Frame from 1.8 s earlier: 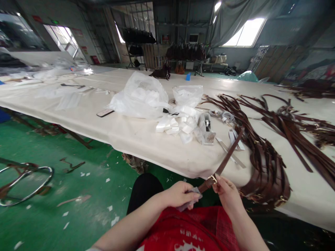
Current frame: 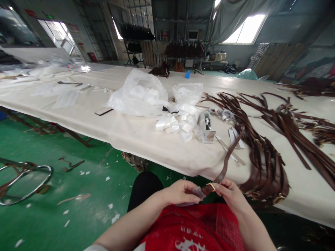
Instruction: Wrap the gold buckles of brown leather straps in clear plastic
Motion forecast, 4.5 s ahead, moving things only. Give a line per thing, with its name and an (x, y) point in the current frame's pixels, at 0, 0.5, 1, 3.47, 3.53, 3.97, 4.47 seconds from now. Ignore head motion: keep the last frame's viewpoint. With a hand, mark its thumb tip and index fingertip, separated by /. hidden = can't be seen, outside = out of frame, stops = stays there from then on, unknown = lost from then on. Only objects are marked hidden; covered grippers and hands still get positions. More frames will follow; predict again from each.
brown leather strap with gold buckle: (223, 171) (219, 170) (219, 169) (243, 130) (233, 129) (233, 148) (206, 179)
clear plastic sleeve: (195, 195) (195, 203) (192, 203) hidden (216, 146) (213, 162) (206, 182)
left hand: (201, 199)/(202, 200) (206, 209)/(202, 207) (205, 200)/(205, 197) unknown
right hand: (214, 184)/(217, 191) (210, 185)/(211, 190) (202, 194)/(203, 196) (280, 85)/(252, 99) (259, 92)/(233, 106) outside/(244, 98) (244, 117)/(211, 117)

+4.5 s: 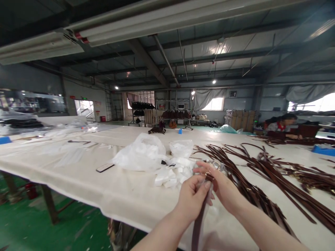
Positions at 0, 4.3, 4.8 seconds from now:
brown leather strap with gold buckle: (199, 218) (191, 232) (197, 243)
clear plastic sleeve: (199, 220) (191, 232) (197, 243)
left hand: (211, 183)/(209, 188) (187, 214)/(193, 215) (194, 223)/outside

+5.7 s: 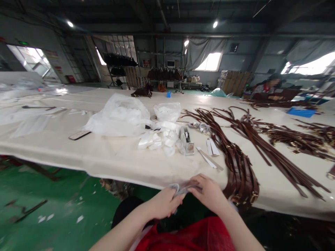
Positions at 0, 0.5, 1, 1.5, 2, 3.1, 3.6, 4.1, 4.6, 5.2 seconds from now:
brown leather strap with gold buckle: (182, 189) (176, 191) (178, 205) (187, 220) (186, 230) (183, 237) (185, 234) stops
clear plastic sleeve: (182, 189) (181, 201) (181, 209) (189, 225) (187, 228) (191, 234) (192, 232) (188, 228) (188, 230) (189, 232)
white paper strip: (212, 160) (212, 160) (212, 160) (212, 160) (212, 160) (220, 165) (194, 202) (206, 233) (199, 239) (197, 223)
left hand: (184, 194)/(182, 206) (172, 171)/(181, 184) (184, 185)/(182, 188) (186, 205)/(187, 201) (186, 211)/(185, 220) (187, 214)/(187, 221) (188, 207)/(189, 219) (185, 207)/(186, 219) (185, 208)/(187, 219) (185, 207)/(189, 218)
right hand: (189, 189)/(190, 187) (183, 190)/(178, 204) (180, 202)/(181, 205) (189, 222)/(185, 222) (190, 226)/(188, 225) (223, 166)/(220, 166) (220, 207)/(218, 209) (222, 236)/(231, 248) (208, 240)/outside (204, 234)/(202, 245)

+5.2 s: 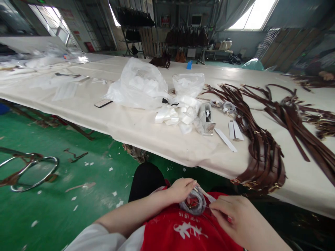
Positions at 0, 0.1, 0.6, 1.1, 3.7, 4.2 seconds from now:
brown leather strap with gold buckle: (193, 201) (193, 201) (197, 205) (196, 209) hidden (187, 177)
clear plastic sleeve: (198, 201) (197, 201) (202, 209) (201, 211) hidden (195, 176)
white paper strip: (210, 199) (205, 195) (204, 192) (203, 194) hidden (190, 177)
left hand: (197, 181)/(199, 190) (197, 181)/(199, 190) (202, 193)/(200, 200) (202, 194)/(199, 201) unknown
right hand: (215, 208)/(211, 215) (211, 206)/(207, 213) (204, 184)/(204, 191) (197, 189)/(199, 195) (211, 124)/(212, 125) (211, 129)/(211, 132)

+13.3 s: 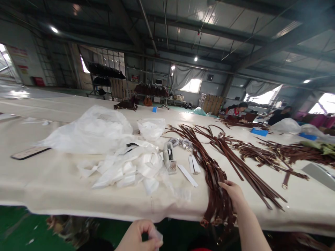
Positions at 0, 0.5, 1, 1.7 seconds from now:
clear plastic sleeve: (153, 247) outside outside (159, 240)
brown leather strap with gold buckle: (222, 183) (205, 215) (214, 207) (191, 202)
right hand: (220, 182)/(221, 184) (192, 222)/(192, 235) (201, 206)/(201, 214) (166, 240)/(168, 249)

